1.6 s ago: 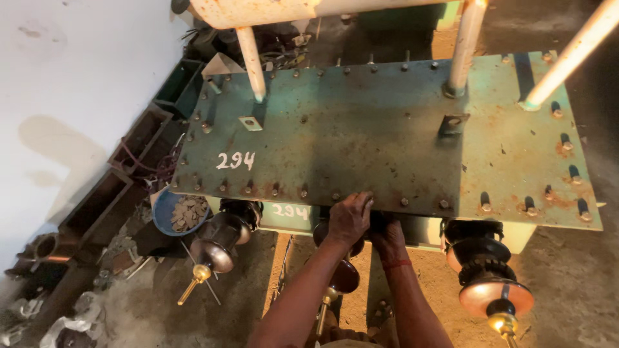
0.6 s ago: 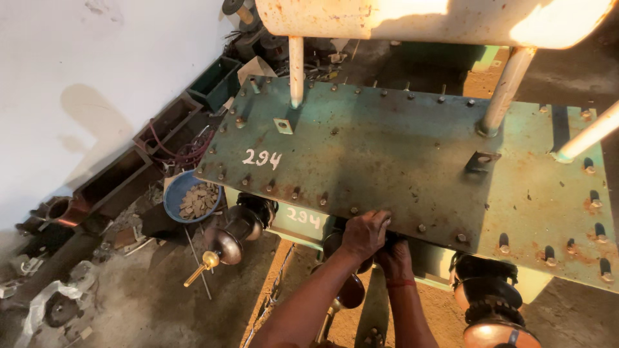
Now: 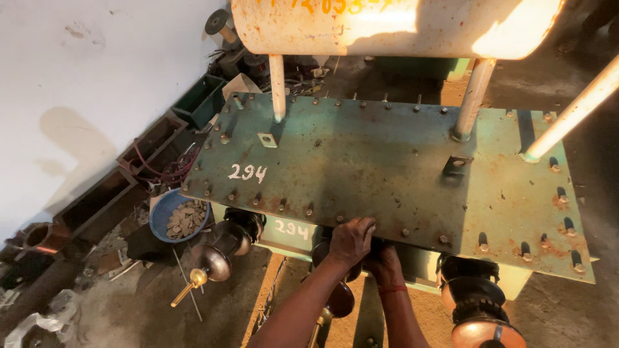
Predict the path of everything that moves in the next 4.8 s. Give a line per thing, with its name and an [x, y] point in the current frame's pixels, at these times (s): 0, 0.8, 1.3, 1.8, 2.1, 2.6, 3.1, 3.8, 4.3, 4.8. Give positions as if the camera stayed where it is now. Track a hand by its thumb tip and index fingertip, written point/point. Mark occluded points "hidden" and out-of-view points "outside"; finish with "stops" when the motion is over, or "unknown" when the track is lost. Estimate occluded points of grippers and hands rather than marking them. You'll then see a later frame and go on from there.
left hand: [373, 229]/[372, 224] [373, 230]/[371, 224] [373, 230]/[371, 223] [372, 231]/[371, 226] [373, 230]/[372, 225] [374, 230]/[374, 223] [368, 239]/[372, 236] [396, 248]/[390, 244] [413, 234]/[405, 231] [410, 233]/[402, 231]
right hand: [382, 233]/[375, 226] [376, 239]/[371, 231] [381, 236]/[373, 230] [375, 239]/[369, 232] [376, 238]/[368, 231] [362, 245]/[363, 233] [375, 246]/[364, 240] [409, 259]/[400, 256] [407, 241]/[405, 235] [405, 241]/[401, 234]

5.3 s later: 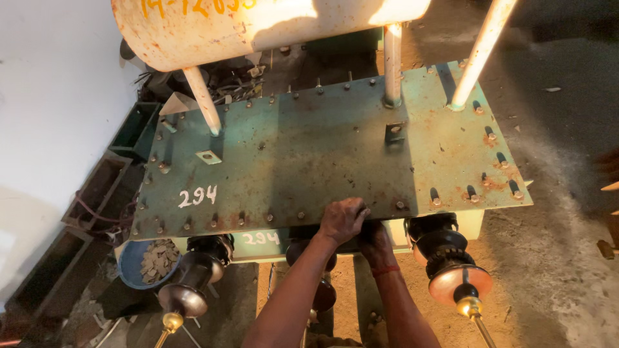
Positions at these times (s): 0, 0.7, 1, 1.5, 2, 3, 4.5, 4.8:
small dark metal nut: hidden hidden hidden hidden hidden [350, 186] [363, 253] [369, 251]
left hand: [367, 213]/[359, 212] [368, 213]/[361, 202] [368, 214]/[359, 210] [368, 213]/[358, 210] [369, 214]/[358, 211] [349, 191]/[352, 190] [364, 244]/[365, 263] [371, 244]/[373, 260]
right hand: [372, 217]/[367, 213] [353, 228]/[351, 223] [350, 232]/[352, 223] [353, 234]/[358, 219] [368, 220]/[362, 209] [358, 230]/[358, 219] [364, 257]/[362, 245] [373, 259]/[372, 249]

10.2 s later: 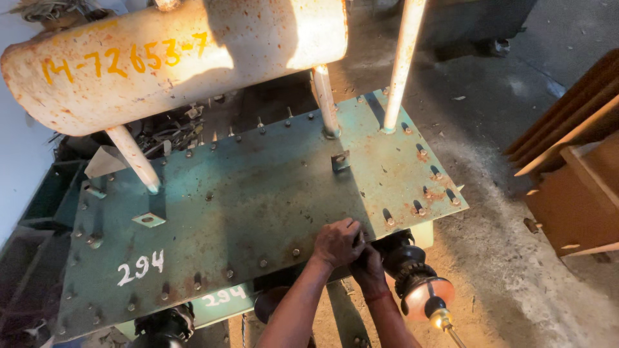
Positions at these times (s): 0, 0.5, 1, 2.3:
left hand: [362, 237]/[355, 233] [362, 236]/[354, 233] [363, 234]/[355, 233] [362, 221]/[358, 224]
right hand: [362, 237]/[353, 230] [365, 239]/[356, 232] [364, 235]/[354, 229] [369, 274]/[368, 257]

